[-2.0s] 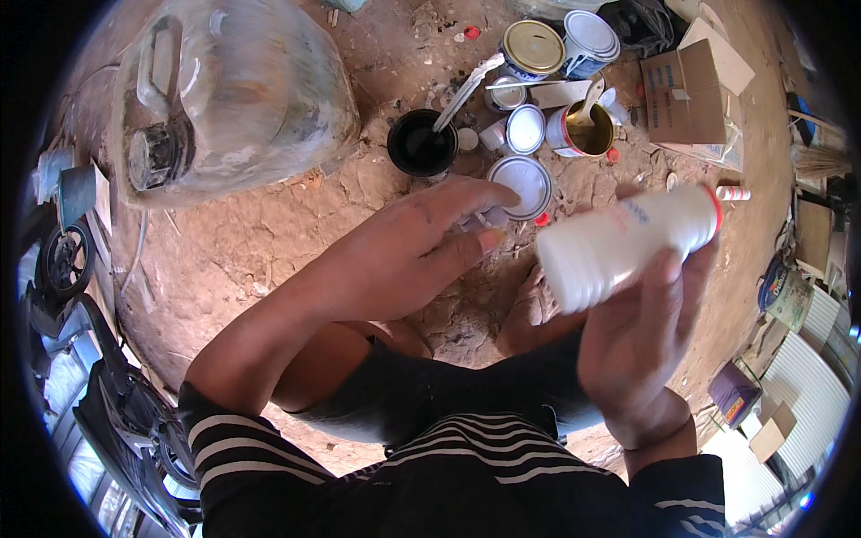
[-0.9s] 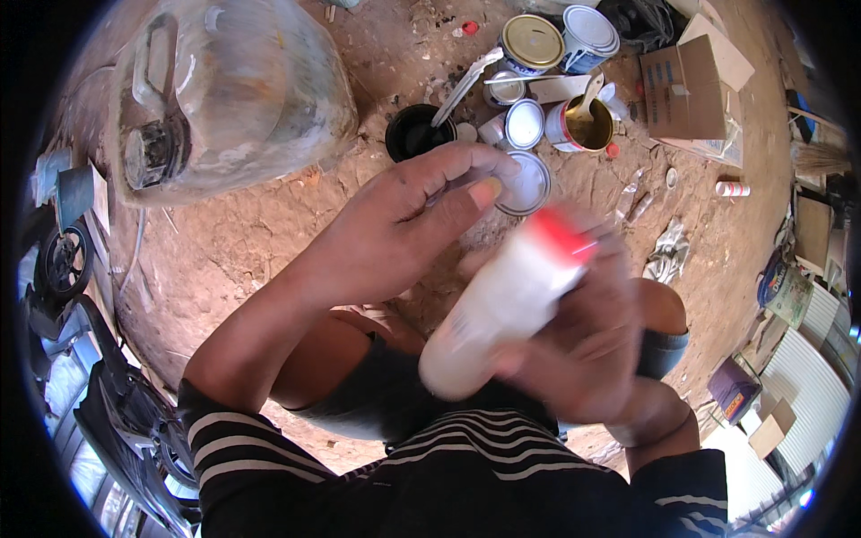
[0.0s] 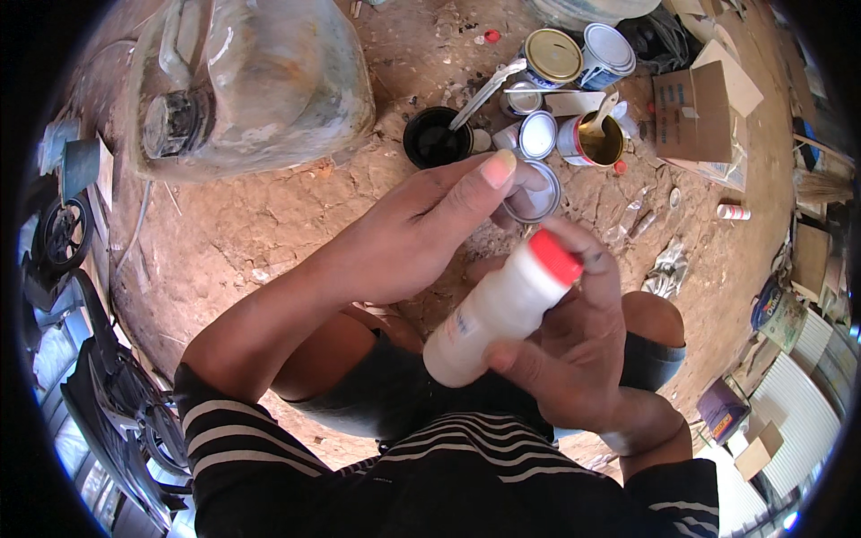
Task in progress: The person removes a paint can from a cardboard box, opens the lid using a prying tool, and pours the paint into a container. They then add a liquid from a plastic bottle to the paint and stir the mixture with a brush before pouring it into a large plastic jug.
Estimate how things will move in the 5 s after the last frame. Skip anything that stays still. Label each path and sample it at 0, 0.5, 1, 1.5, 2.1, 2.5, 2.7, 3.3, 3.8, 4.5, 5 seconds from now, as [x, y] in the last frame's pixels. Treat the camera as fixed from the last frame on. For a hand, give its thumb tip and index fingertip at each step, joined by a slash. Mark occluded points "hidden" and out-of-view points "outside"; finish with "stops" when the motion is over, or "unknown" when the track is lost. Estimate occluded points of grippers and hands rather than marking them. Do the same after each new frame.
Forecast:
white plastic bottle with red cap: [500, 307] [526, 257] [558, 199] [462, 218] [444, 205] [456, 209] stops
blue can of black paint: [533, 194] [533, 194] [533, 194] [533, 194] [533, 194] [533, 194] [543, 195] [568, 186] [563, 185] [555, 179] [559, 178]
round metal paint can lid: [533, 191] [533, 191] [533, 191] [533, 191] [533, 191] [533, 191] [543, 194] [569, 186] [566, 185] stops
small metal prying wrench: hidden hidden hidden hidden [547, 183] [553, 193] [572, 207] [595, 201] [592, 203] stops
left hand: [500, 152]/[540, 189] [535, 263]/[537, 229] [539, 246]/[545, 167] [465, 228]/[462, 201] [459, 211]/[435, 188] [528, 225]/[536, 155] [530, 224]/[536, 155] [561, 219]/[566, 149] [567, 217]/[568, 155] [567, 220]/[574, 166] [568, 220]/[574, 166]
right hand: [503, 341]/[559, 217] [591, 255]/[612, 178] [636, 210]/[622, 158] [551, 187]/[561, 174] [550, 198]/[559, 184] [548, 201]/[560, 188] [565, 212]/[572, 202] [599, 216]/[602, 211] [597, 214]/[603, 213] [600, 227]/[602, 216] [597, 221]/[599, 216]

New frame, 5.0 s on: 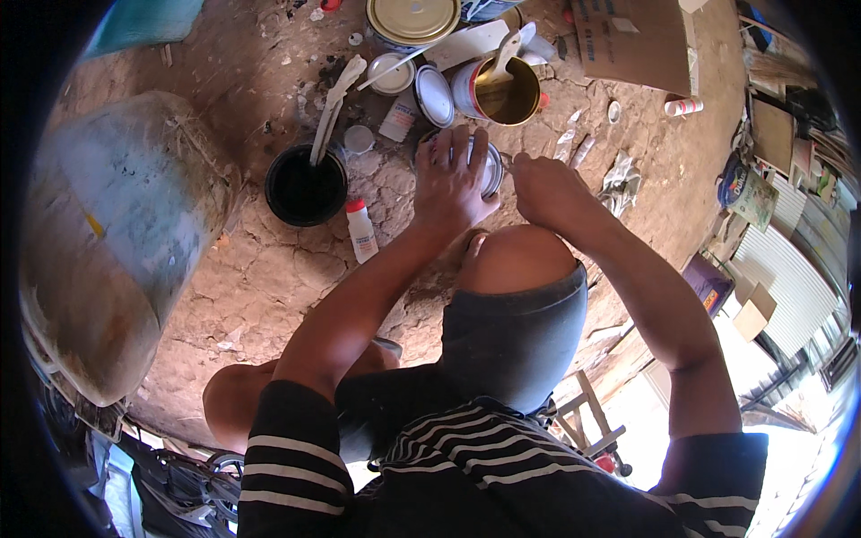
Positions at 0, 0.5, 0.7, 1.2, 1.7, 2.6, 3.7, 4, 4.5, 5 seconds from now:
right hand: [525, 187]/[527, 177] [523, 183]/[521, 170] [504, 183]/[507, 175] [522, 178]/[527, 172] [525, 183]/[527, 171] [521, 166]/[521, 155] [521, 173]/[528, 168] [519, 174]/[525, 171] [511, 163]/[517, 158] [503, 162]/[508, 153]

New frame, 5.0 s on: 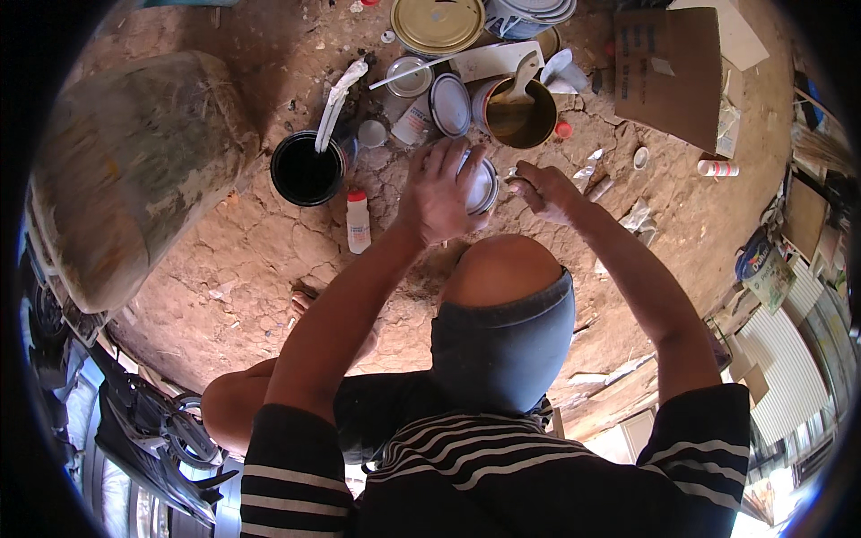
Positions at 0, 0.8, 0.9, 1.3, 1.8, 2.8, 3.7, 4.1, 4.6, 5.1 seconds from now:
blue can of black paint: [464, 184] [465, 185] [467, 185] [467, 185] [470, 197] stops
round metal paint can lid: [470, 184] [471, 185] [473, 185] [472, 185] [473, 199] [470, 199] [469, 201] [473, 195] [468, 198] [470, 202]
small metal prying wrench: [514, 179] [511, 182] [513, 184] [519, 182] [514, 211] [511, 205] [511, 201] [520, 201] [506, 213] [508, 211]
left hand: [484, 210]/[481, 147] [480, 208]/[482, 148] [484, 211]/[483, 151] [483, 211]/[484, 150] [466, 228]/[500, 175] [466, 229]/[498, 177] [452, 225]/[504, 189] [500, 228]/[460, 157] [461, 227]/[497, 171] [460, 232]/[503, 180]
right hand: [508, 186]/[517, 178] [508, 192]/[521, 191] [511, 193]/[524, 191] [514, 190]/[520, 183] [508, 217]/[514, 222] [501, 205]/[511, 208] [499, 205]/[509, 199] [512, 212]/[522, 203] [497, 218]/[500, 222] [499, 214]/[504, 221]

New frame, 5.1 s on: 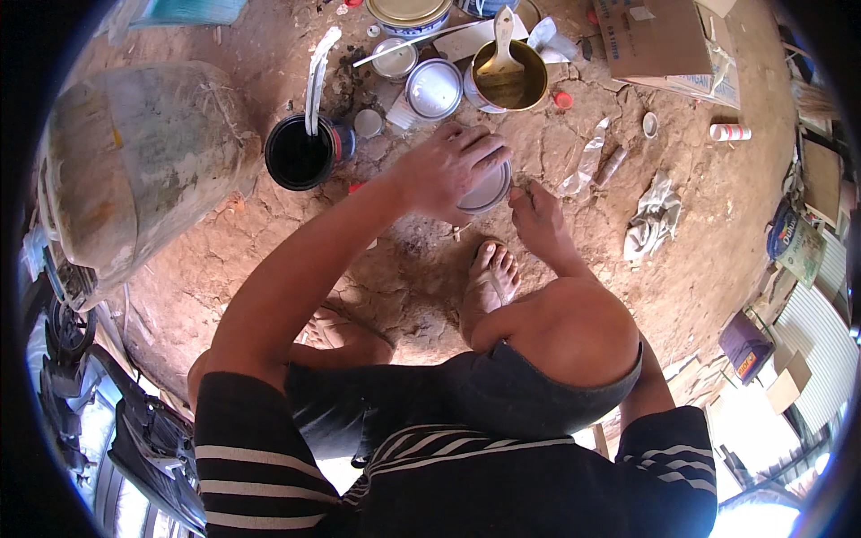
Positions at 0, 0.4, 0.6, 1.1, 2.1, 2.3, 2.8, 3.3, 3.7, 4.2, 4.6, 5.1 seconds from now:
blue can of black paint: [475, 178] [478, 174] [474, 172] [475, 174] [476, 178] [480, 173] [479, 186] [480, 193] [482, 193] [481, 192] [491, 188] [483, 191]
round metal paint can lid: [476, 178] [481, 174] [477, 172] [477, 174] [479, 178] [484, 173] [482, 187] [483, 193] [484, 194] [486, 191] [494, 191] [472, 196]
small metal prying wrench: [522, 191] [529, 179] [526, 177] [522, 187] [523, 174] [526, 153] [527, 194] [529, 180] [527, 176] hidden hidden hidden
left hand: [470, 214]/[508, 149] [472, 213]/[513, 145] [497, 208]/[469, 121] [474, 214]/[501, 137] [492, 218]/[496, 131] [512, 205]/[473, 126] [478, 223]/[514, 156] [473, 230]/[514, 161] [478, 230]/[513, 161] [491, 228]/[516, 165] [503, 223]/[527, 174] [492, 228]/[504, 165]
right hand: [512, 194]/[519, 203] [520, 185]/[531, 182] [519, 183]/[529, 182] [518, 190]/[519, 200] [522, 176]/[534, 176] [519, 163]/[525, 161] [523, 195]/[530, 203] [522, 185]/[532, 181] [519, 184]/[530, 170] [527, 174]/[532, 131] [470, 216]/[502, 152] [463, 216]/[495, 146]

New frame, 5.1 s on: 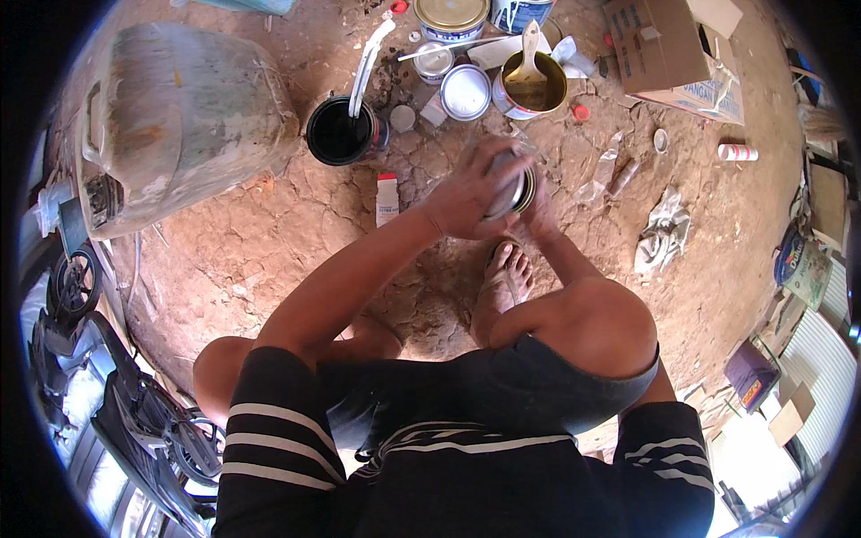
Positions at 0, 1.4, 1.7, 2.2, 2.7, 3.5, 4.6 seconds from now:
white plastic bottle with red cap: [387, 200] [406, 200] [362, 224] [389, 229] [388, 225] [380, 227] [372, 251]
blue can of black paint: [509, 188] [499, 179] [499, 179] [499, 179] [499, 179] [499, 179] [412, 118]
round metal paint can lid: [500, 184] [431, 152] stops
long white stirring stick: [367, 67] [486, 49] [594, 160] [574, 181] [569, 182] [576, 146] [418, 6]
left hand: [516, 219]/[531, 159] [416, 229]/[400, 201] [358, 254]/[368, 218] [383, 251]/[402, 213] [384, 248]/[400, 201] [384, 250]/[393, 211] [385, 265]/[407, 232]
right hand: [487, 215]/[521, 151] [502, 15]/[510, 33] [593, 151]/[597, 148] [535, 169]/[538, 169] [536, 166]/[541, 172] [515, 226]/[536, 155] [439, 152]/[390, 65]

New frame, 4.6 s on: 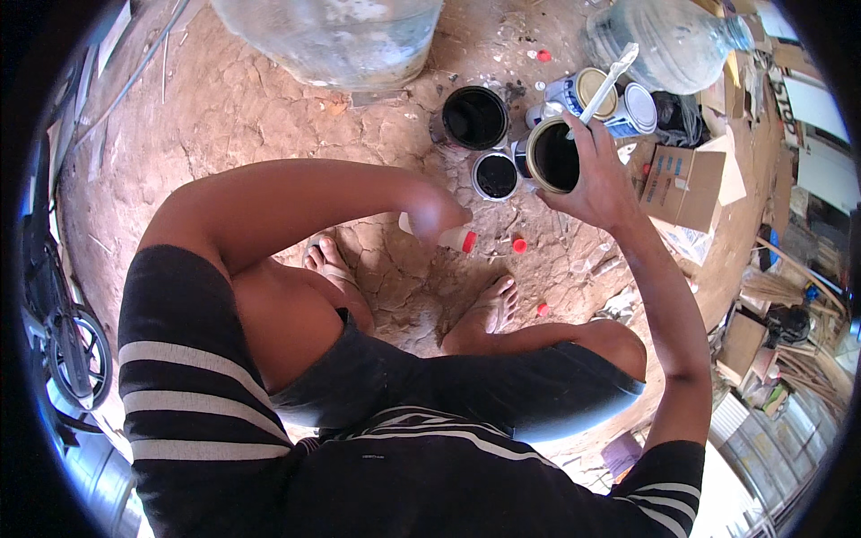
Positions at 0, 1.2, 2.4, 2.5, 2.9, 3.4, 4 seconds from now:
white plastic bottle with red cap: [441, 233] [452, 239] [453, 237] [453, 237] [447, 237] [423, 235] [507, 191]
blue can of black paint: [552, 156] [523, 123] [536, 114] [535, 111] [544, 114] [561, 217] [575, 194]
long white stirring stick: [601, 90] [545, 38] [596, 29] [605, 33] [624, 92] [627, 190] [617, 164]
left hand: [425, 249]/[452, 230] [432, 252]/[470, 236] [433, 251]/[472, 232] [432, 251]/[472, 233] [429, 253]/[458, 233] [404, 251]/[426, 235] [508, 220]/[509, 180]
right hand: [547, 189]/[570, 114] [545, 164]/[535, 78] [553, 151]/[557, 54] [551, 148]/[560, 51] [558, 156]/[612, 74] [552, 244]/[597, 190] [555, 214]/[599, 182]

